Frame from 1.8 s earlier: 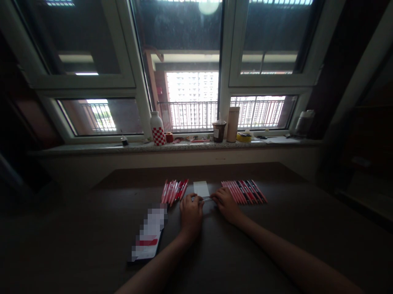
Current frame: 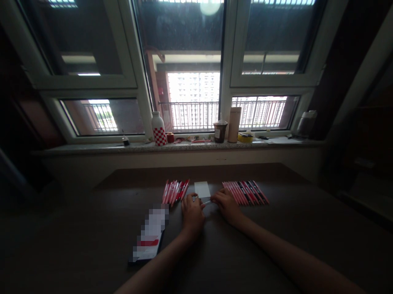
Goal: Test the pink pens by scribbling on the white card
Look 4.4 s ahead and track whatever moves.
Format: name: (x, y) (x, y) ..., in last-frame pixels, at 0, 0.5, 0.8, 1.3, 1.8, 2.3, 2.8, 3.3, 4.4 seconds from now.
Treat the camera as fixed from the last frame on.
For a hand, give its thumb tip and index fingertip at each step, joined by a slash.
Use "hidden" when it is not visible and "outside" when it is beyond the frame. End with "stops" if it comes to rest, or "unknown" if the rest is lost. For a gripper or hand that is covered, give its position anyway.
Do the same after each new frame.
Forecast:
pink pen barrel: (208, 199) (207, 199) (207, 200) (210, 197) (211, 196) (212, 196) (215, 195) (213, 196) (212, 198)
left hand: (200, 205)/(202, 205) (201, 202)/(202, 203) (202, 202)/(202, 200) (202, 205)/(199, 197) (201, 206)/(199, 202) (200, 205)/(199, 204) (197, 201)/(197, 199) stops
right hand: (213, 201)/(210, 202) (213, 199)/(209, 200) (211, 202)/(209, 199) (217, 197)/(214, 196) stops

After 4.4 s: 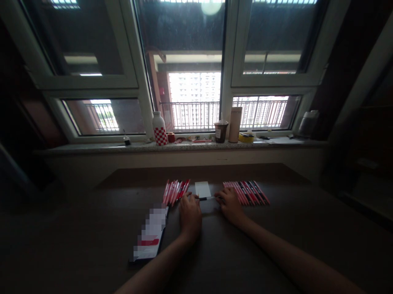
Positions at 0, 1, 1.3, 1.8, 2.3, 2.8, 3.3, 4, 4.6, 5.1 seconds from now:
pink pen barrel: (212, 198) (212, 198) (212, 198) (214, 197) (214, 197) (214, 197) (215, 196) (219, 193) (220, 193) (222, 192)
black pen grip sleeve: (203, 199) (206, 199) (207, 199) (208, 197) (207, 197) (207, 196) (208, 196) (213, 190) (214, 191) (216, 192)
right hand: (218, 198)/(214, 197) (217, 200)/(212, 199) (218, 200)/(213, 198) (219, 198)/(214, 197) (218, 198)/(215, 197) (219, 198)/(215, 197) (220, 197)/(216, 197) (223, 194)/(221, 194) (224, 194)/(222, 194) (228, 194)/(223, 191)

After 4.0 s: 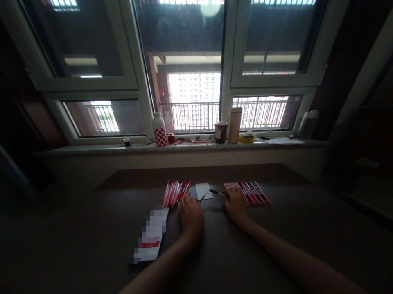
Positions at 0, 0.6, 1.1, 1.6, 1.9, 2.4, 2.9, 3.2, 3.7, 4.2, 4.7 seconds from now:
black pen grip sleeve: (214, 191) (215, 192) (217, 193) (217, 194) (217, 195) (213, 198) (208, 201) stops
right hand: (224, 195)/(222, 194) (225, 195)/(223, 195) (229, 194)/(224, 192) (231, 197)/(223, 193) (231, 197)/(223, 194) (226, 199)/(218, 195) (221, 200)/(214, 199) stops

